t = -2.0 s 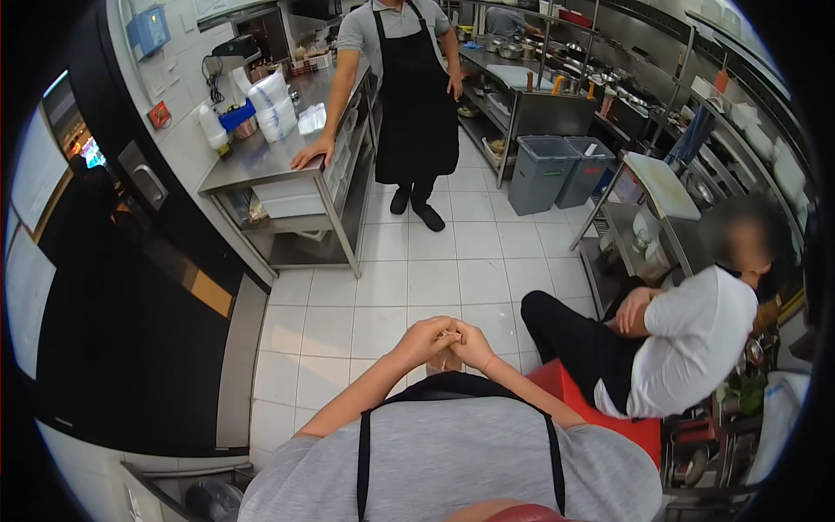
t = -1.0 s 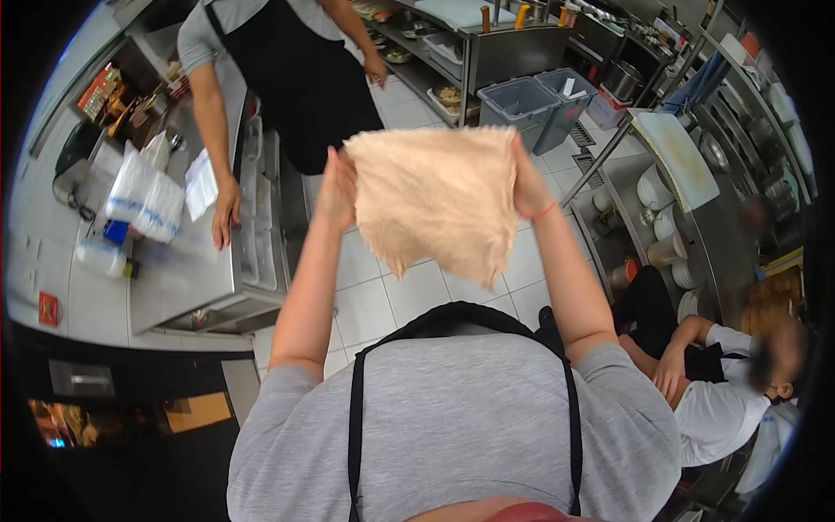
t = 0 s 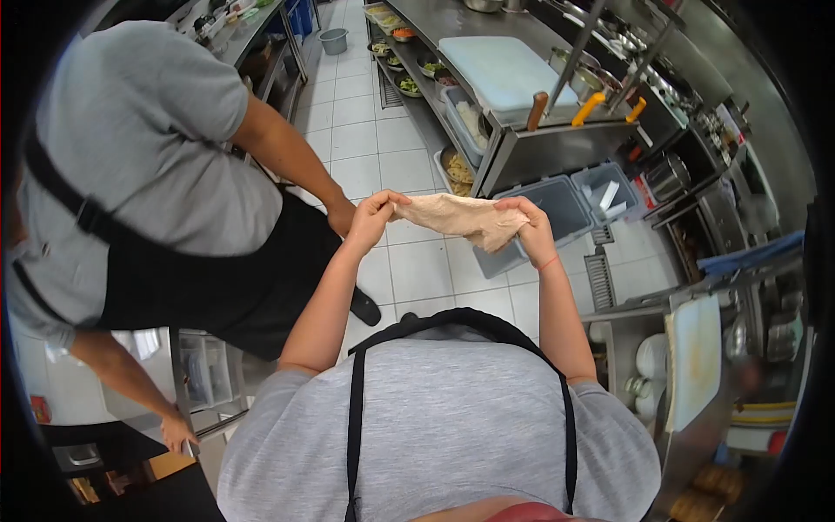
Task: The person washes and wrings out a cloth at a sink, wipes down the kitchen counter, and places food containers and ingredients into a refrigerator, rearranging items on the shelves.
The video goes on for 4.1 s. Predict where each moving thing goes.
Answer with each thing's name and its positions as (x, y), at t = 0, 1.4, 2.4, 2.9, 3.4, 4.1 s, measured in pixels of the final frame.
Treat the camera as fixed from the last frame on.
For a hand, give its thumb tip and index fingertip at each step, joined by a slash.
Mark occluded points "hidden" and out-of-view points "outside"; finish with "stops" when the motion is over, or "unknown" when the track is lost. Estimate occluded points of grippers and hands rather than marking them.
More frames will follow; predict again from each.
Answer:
beige cloth: (459, 217) (216, 75) (228, 55) (249, 26) outside (244, 23)
left hand: (392, 200)/(406, 201) (215, 79)/(212, 85) (237, 58)/(233, 54) (258, 30)/(260, 26) outside (250, 23)/(244, 24)
right hand: (512, 222)/(500, 209) (321, 82)/(323, 86) (289, 52)/(291, 55) (315, 36)/(319, 38) (339, 29)/(342, 30) (297, 19)/(298, 21)

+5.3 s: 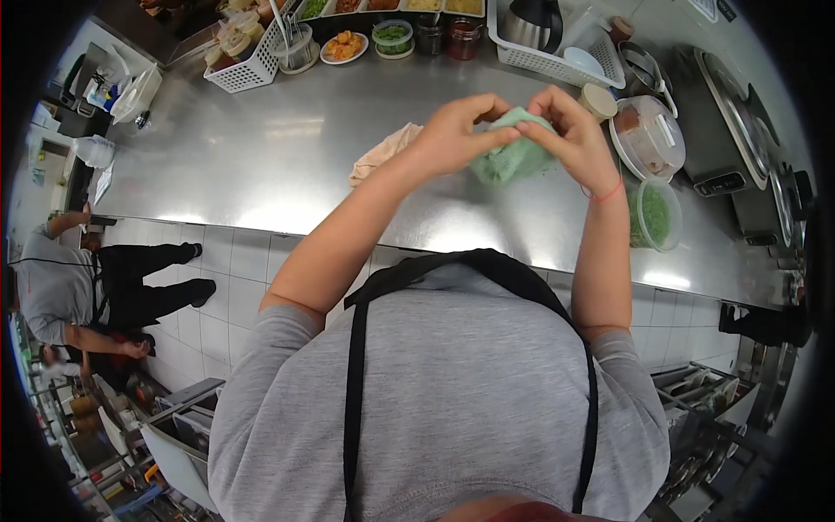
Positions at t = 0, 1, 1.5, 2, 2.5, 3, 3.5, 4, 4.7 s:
beige cloth: (384, 153) (384, 153) (384, 153) (384, 153) (384, 153) (484, 85) (538, 300) (456, 154) (567, 177)
green cloth: (513, 147) (517, 212) (508, 231) (496, 208) (338, 166) (321, 174) (321, 175) (317, 177) (291, 157)
left hand: (513, 137)/(512, 116) (454, 164)/(443, 151) (465, 205)/(464, 185) (510, 202)/(509, 193) (323, 135)/(317, 133) (341, 160)/(328, 138) (340, 160)/(327, 137) (299, 170)/(273, 159) (272, 145)/(269, 148)
right hand: (526, 125)/(535, 122) (586, 196)/(589, 190) (574, 230)/(580, 216) (514, 206)/(528, 199) (386, 147)/(389, 134) (493, 89)/(491, 82) (556, 288)/(539, 274) (476, 155)/(469, 153) (379, 77)/(385, 76)

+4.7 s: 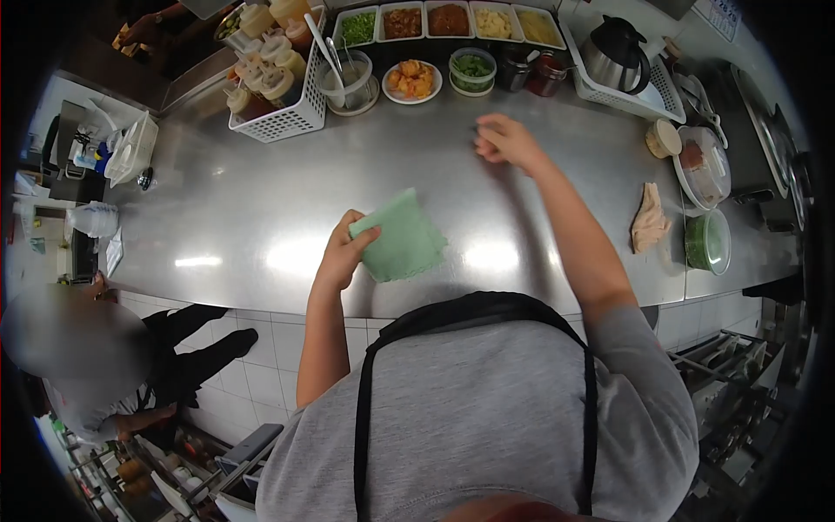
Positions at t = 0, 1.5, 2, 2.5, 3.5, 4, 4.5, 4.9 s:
green cloth: (399, 236) (416, 102) (418, 85) (406, 73) (413, 77) stops
white plate of orange food: (412, 81) (528, 171) (527, 170) (513, 150) (474, 62) stops
left hand: (378, 228)/(370, 230) (403, 90)/(408, 78) (413, 98)/(424, 91) (457, 77)/(458, 67) (419, 146)/(411, 123) (559, 176)/(559, 141) (678, 170)/(674, 134) (675, 163)/(670, 136)
right hand: (486, 131)/(484, 125) (556, 187)/(553, 180) (555, 185)/(553, 177) (544, 164)/(542, 158) (596, 153)/(595, 148) (705, 268)/(720, 274) (704, 271)/(717, 276) (704, 275)/(715, 280)

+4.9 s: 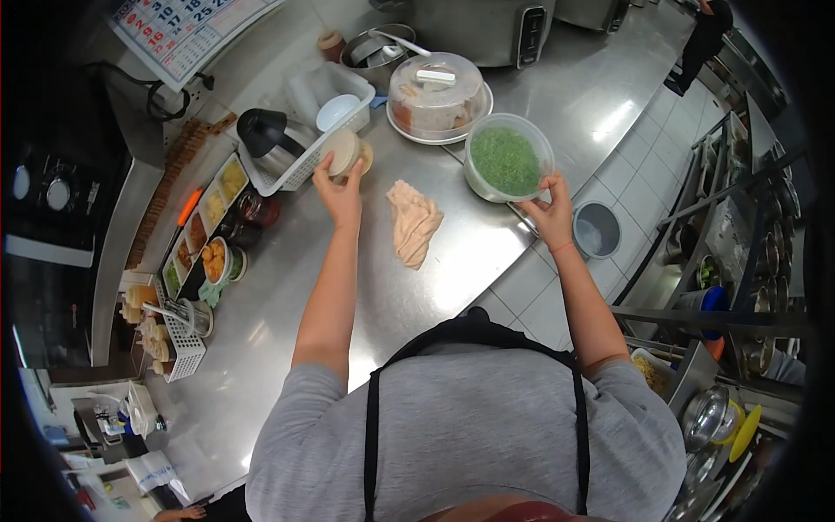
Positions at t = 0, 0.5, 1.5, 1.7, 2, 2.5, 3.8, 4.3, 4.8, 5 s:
beige cloth: (414, 223) (414, 223) (409, 220) (403, 201) (337, 191) (391, 137) (620, 293) (424, 184) (409, 185) (409, 185)
clear tub of chopped greens: (508, 158) (341, 269) (335, 267) (335, 267) (335, 267) (335, 267) (340, 266) (391, 295) (570, 261) (625, 238)
beige lidded paper cup: (346, 154) (313, 246) (308, 253) (308, 253) (308, 253) (308, 253) (315, 248) (369, 274) (565, 230) (628, 209)
left hand: (362, 164)/(333, 153) (325, 268)/(293, 243) (264, 272)/(240, 260) (271, 202)/(262, 187) (308, 149)/(304, 138) (315, 142)/(315, 139) (301, 269)/(319, 267) (351, 289)/(365, 285) (545, 246)/(539, 246) (613, 220)/(601, 227)
right hand: (516, 201)/(537, 187) (370, 279)/(366, 254) (390, 230)/(385, 211) (384, 192)/(370, 182) (326, 192)/(313, 191) (374, 136)/(372, 126) (626, 279)/(635, 269) (488, 191)/(502, 154) (660, 321)/(654, 317) (664, 301)/(658, 297)

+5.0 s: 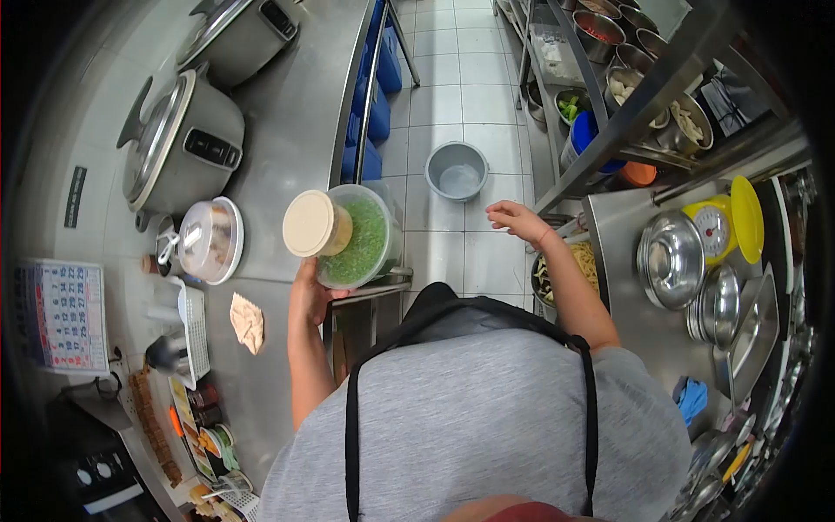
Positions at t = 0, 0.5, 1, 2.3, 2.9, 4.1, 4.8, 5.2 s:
clear tub of chopped greens: (352, 236) (369, 90) (411, 4) outside outside outside outside outside
beige lidded paper cup: (317, 224) (344, 72) outside outside outside outside outside outside
left hand: (310, 250)/(330, 248) (333, 89)/(346, 99) (385, 0)/(391, 10) outside outside outside outside outside
right hand: (489, 213)/(487, 211) (467, 86)/(464, 91) (491, 49)/(494, 54) outside outside outside outside outside

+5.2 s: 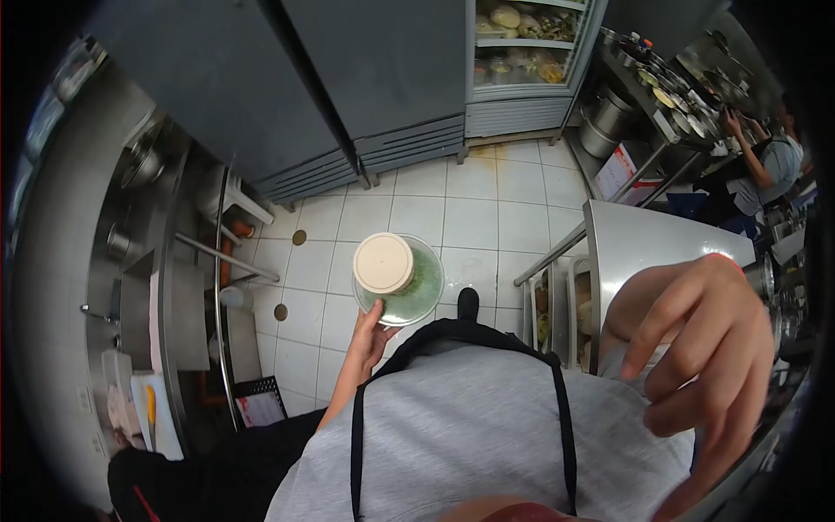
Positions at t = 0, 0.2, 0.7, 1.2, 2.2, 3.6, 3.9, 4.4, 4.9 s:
clear tub of chopped greens: (401, 281) (409, 222) (435, 126) (442, 72) (467, 64) (539, 44) (530, 28) (514, 12) (516, 10)
beige lidded paper cup: (384, 264) (394, 205) (426, 113) (440, 65) (463, 51) (537, 33) (531, 11) outside (514, 8)
glass refrigerator door: (527, 39) (527, 39) (527, 39) (521, 4) outside (653, 59) (632, 39) stops
left hand: (377, 300)/(381, 290) (386, 236)/(389, 233) (417, 127)/(419, 136) (426, 69)/(426, 76) (453, 57)/(459, 68) (526, 35)/(530, 45) (518, 20)/(518, 31) (509, 6)/(501, 13) (505, 4)/(502, 14)
right hand: (694, 483)/(671, 484) (716, 245)/(707, 251) (603, 7)/outside outside outside (600, 8)/outside (536, 15)/outside (522, 2)/outside outside

